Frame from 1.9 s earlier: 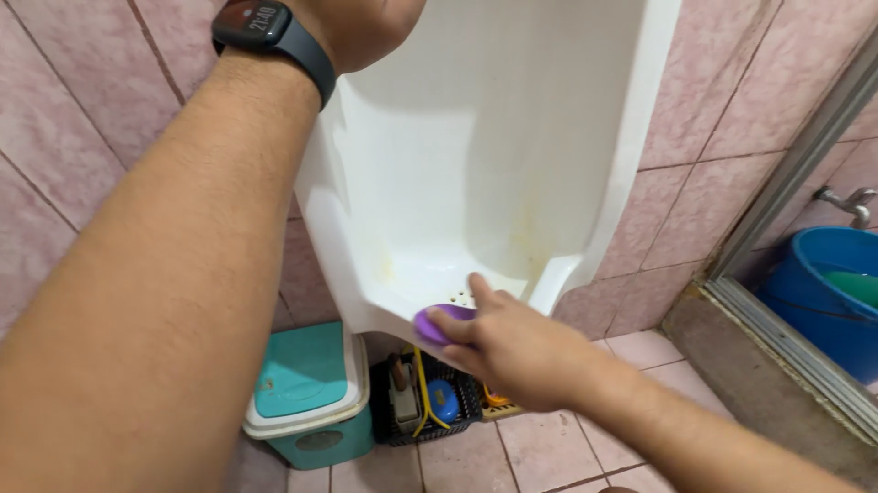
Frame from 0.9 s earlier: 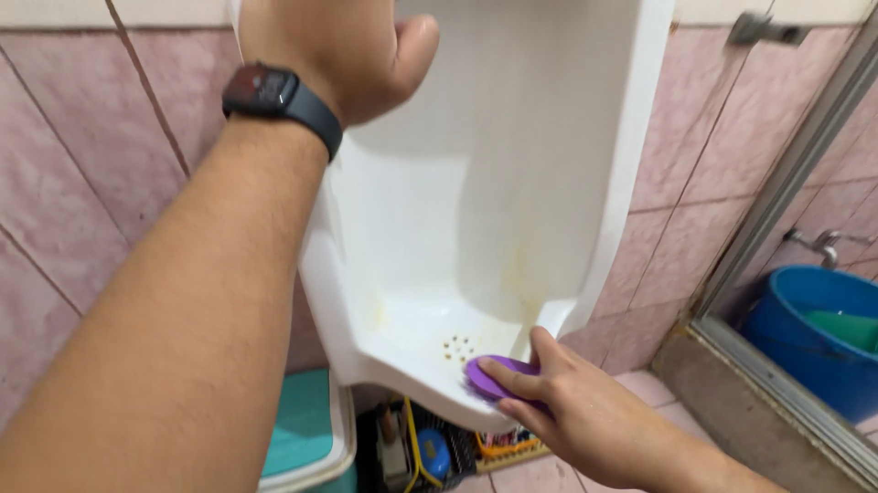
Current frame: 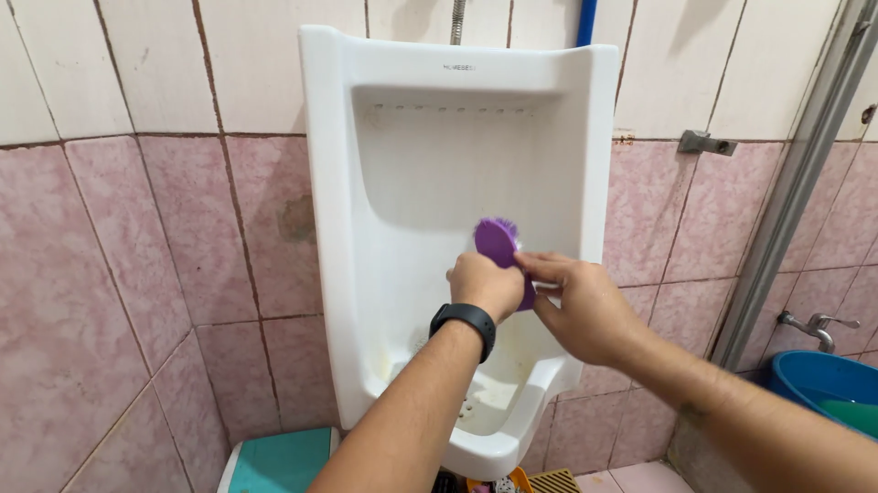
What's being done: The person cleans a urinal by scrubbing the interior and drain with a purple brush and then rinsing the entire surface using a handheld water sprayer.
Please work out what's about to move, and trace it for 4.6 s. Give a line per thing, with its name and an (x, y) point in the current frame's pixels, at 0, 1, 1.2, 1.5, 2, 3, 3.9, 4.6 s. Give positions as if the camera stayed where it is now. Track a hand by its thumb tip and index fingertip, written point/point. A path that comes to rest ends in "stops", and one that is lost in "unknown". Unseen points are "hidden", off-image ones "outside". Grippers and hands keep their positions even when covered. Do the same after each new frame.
purple scrub brush: (505, 257) (509, 285) (509, 267) (507, 306) (509, 317) (509, 319) (493, 243) (506, 320)
left hand: (522, 266)/(507, 276) (514, 313)/(510, 313) (512, 301)/(503, 302) (508, 357)/(503, 332) (513, 344)/(509, 321) (512, 334)/(502, 306) (521, 315)/(504, 301) (507, 383)/(499, 347)
right hand: (537, 300)/(513, 250) (583, 97)/(613, 93) (578, 108)/(603, 105) (578, 99)/(602, 95) (590, 104)/(615, 102) (581, 119)/(608, 106) (579, 119)/(610, 99) (577, 126)/(608, 105)

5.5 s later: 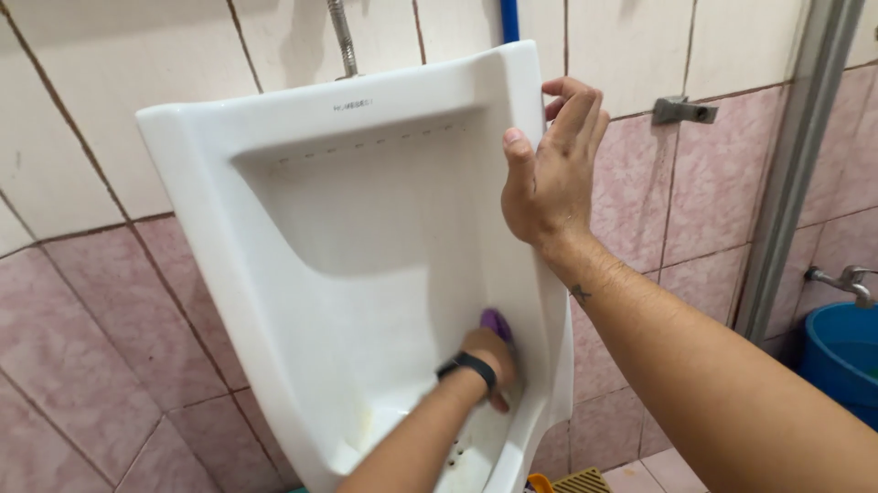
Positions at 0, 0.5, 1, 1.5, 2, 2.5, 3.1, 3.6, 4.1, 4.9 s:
purple scrub brush: (497, 329) (480, 254) (475, 233) (483, 312) (470, 278) (480, 329) (471, 303) (501, 305) hidden hidden
left hand: (498, 401)/(488, 372) (503, 335)/(477, 300) (492, 271)/(489, 264) (486, 340)/(483, 356) (484, 356)/(472, 361) (447, 234)/(451, 246) (480, 342)/(479, 345) (504, 325)/(498, 347) unknown
right hand: (510, 135)/(547, 95) (509, 139)/(544, 98) (512, 134)/(549, 94) (509, 130)/(551, 86) (510, 134)/(552, 94) (511, 136)/(554, 95) (495, 133)/(543, 92) (513, 288)/(507, 247) unknown

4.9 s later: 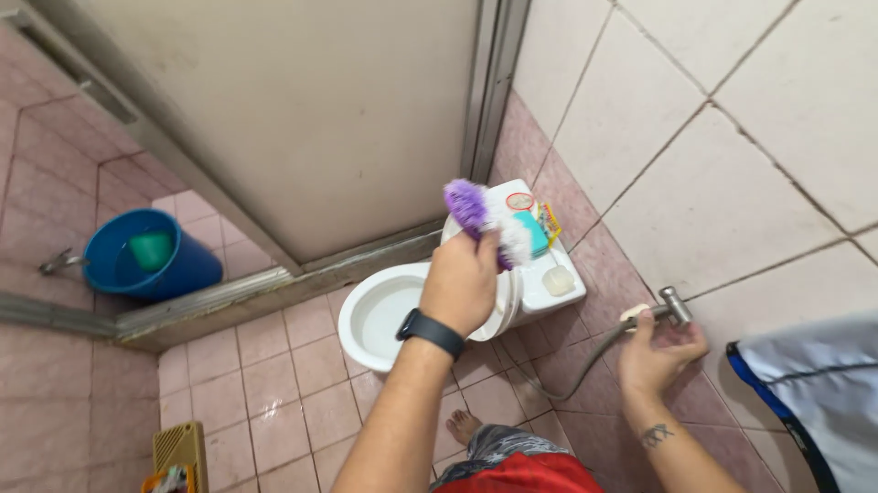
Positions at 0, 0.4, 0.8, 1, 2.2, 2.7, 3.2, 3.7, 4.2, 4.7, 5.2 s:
purple scrub brush: (486, 223) (359, 266) (100, 474) outside outside outside outside outside outside outside outside
metal handheld water sprayer: (671, 307) (635, 301) (281, 454) outside outside outside outside outside outside outside (269, 483)
left hand: (497, 226)/(498, 240) (367, 266)/(388, 290) (95, 487)/(159, 481) outside outside outside outside outside outside outside outside
right hand: (645, 314)/(682, 326) (614, 302)/(620, 298) (302, 486)/(282, 464) outside outside outside outside outside outside outside outside

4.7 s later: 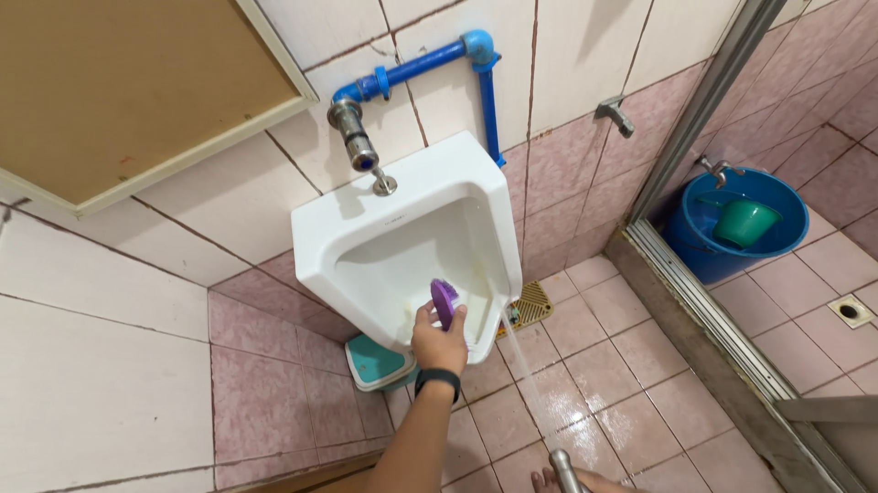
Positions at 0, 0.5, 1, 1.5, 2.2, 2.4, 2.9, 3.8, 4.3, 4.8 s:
purple scrub brush: (446, 304) (270, 216) (364, 419) (321, 373) (337, 326) (322, 245) (462, 193) (516, 177) (531, 164) (534, 166)
metal handheld water sprayer: (565, 472) outside outside outside outside outside (588, 395) (684, 330) (663, 288) (636, 302)
left hand: (463, 308)/(436, 303) (293, 220)/(242, 197) (372, 434)/(336, 406) (357, 400)/(307, 368) (350, 355)/(319, 308) (343, 276)/(309, 231) (469, 211)/(447, 171) (506, 198)/(517, 155) (534, 182)/(532, 140) (539, 182)/(537, 149)
right hand: outside/(537, 469) (548, 488)/(537, 461) outside outside outside outside (599, 425)/(598, 401) (723, 342)/(660, 352) (686, 297)/(641, 312) (661, 306)/(620, 322)

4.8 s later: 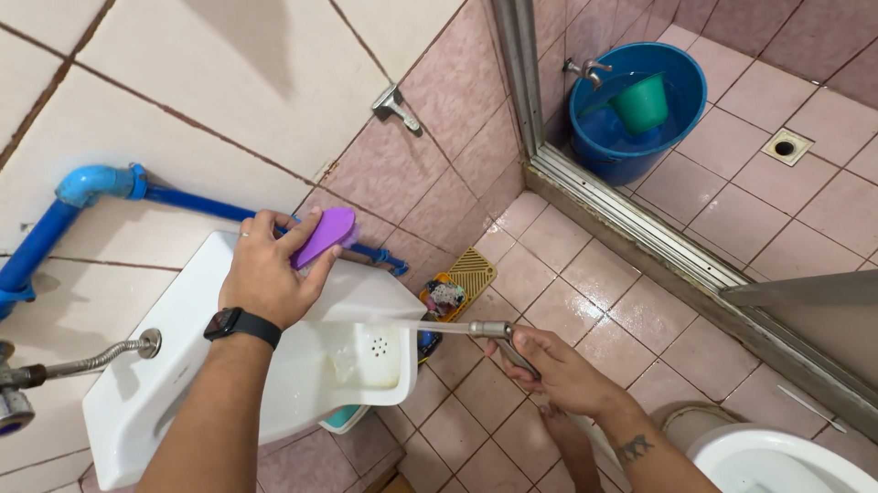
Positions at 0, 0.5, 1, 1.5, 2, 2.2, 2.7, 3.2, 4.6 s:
purple scrub brush: (324, 237) (315, 227) (380, 323) (90, 433) (134, 413) (155, 418) (140, 405) (346, 402) (402, 322)
metal handheld water sprayer: (494, 331) (528, 337) (554, 349) outside outside outside outside (455, 465) (449, 383)
left hand: (335, 254)/(320, 216) (330, 240)/(305, 205) (381, 340)/(358, 313) (121, 449)/(38, 422) (152, 432)/(109, 408) (171, 438)/(123, 408) (154, 420)/(118, 397) (351, 418)/(330, 394) (406, 332)/(398, 323)
right hand: (514, 331)/(487, 356) (554, 338)/(514, 358) (586, 359)/(539, 371) outside outside outside outside (468, 481)/(462, 474) (455, 398)/(455, 389)

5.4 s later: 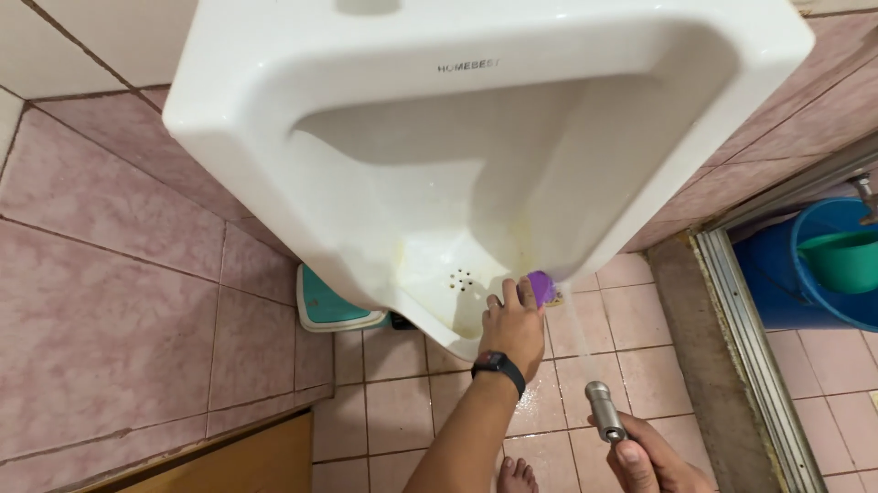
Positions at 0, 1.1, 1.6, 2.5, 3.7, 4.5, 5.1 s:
purple scrub brush: (538, 289) (472, 321) (477, 323) (453, 320) (506, 248) (372, 245) (484, 298)
metal handheld water sprayer: (605, 412) (563, 423) (588, 415) (579, 389) (590, 419) (576, 413) (562, 414)
left hand: (538, 310)/(519, 282) (455, 331)/(453, 322) (458, 330)/(463, 320) (425, 332)/(442, 325) (511, 254)/(500, 245) (396, 272)/(388, 262) (483, 301)/(481, 294)
right hand: (620, 437)/(606, 424) (585, 451)/(568, 432) (616, 436)/(580, 427) (603, 402)/(573, 411) (588, 435)/(575, 412) (600, 439)/(573, 422) (587, 441)/(567, 425)

